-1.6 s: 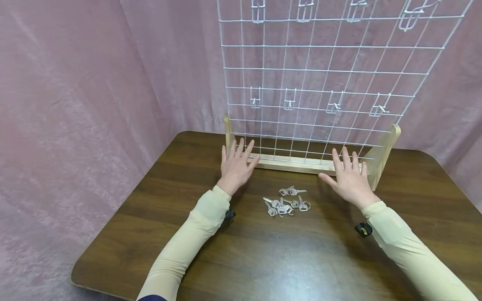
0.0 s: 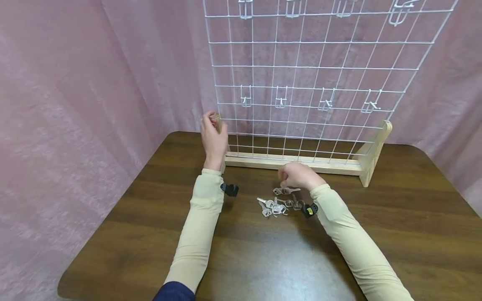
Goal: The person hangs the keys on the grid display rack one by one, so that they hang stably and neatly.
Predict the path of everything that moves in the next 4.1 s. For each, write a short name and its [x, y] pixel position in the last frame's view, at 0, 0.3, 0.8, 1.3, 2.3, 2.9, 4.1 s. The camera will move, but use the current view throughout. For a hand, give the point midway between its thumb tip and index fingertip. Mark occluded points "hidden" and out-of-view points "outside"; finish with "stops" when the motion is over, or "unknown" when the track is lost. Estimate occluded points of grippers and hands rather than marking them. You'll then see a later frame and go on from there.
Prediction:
silver key with ring: [278, 191] [277, 191] hidden hidden [281, 174] [280, 173] [268, 120]
right hand: [279, 183] [275, 187] [273, 191] [275, 181] [281, 172] [279, 168] [268, 111]

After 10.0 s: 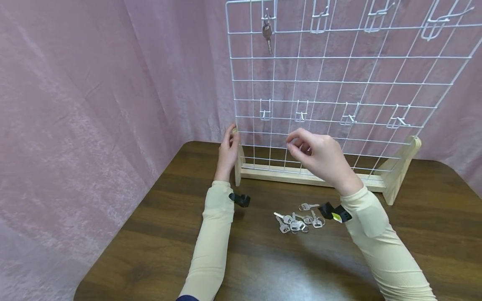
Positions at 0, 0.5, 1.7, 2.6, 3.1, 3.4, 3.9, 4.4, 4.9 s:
silver key with ring: [308, 207] [308, 207] [308, 207] [308, 208] [315, 207] [315, 203] [311, 197] [311, 188] [317, 171]
right hand: [286, 144] [282, 162] [290, 193] [301, 208] [304, 206] [307, 201] [308, 189] [307, 179] [313, 163]

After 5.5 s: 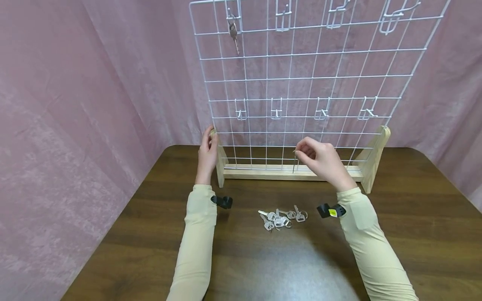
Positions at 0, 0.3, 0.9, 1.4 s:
silver key with ring: [294, 162] [295, 148] [299, 118] [306, 77]
right hand: [294, 151] [295, 141] [300, 107] [308, 63]

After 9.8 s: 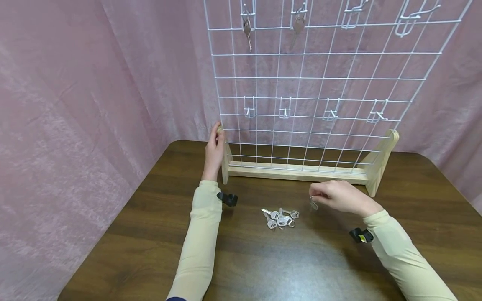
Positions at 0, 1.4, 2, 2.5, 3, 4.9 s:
silver square-headed key with ring: [313, 205] [319, 194] [326, 174] [330, 156] [339, 127] hidden
right hand: [309, 198] [318, 186] [324, 170] [329, 147] [337, 115] unknown

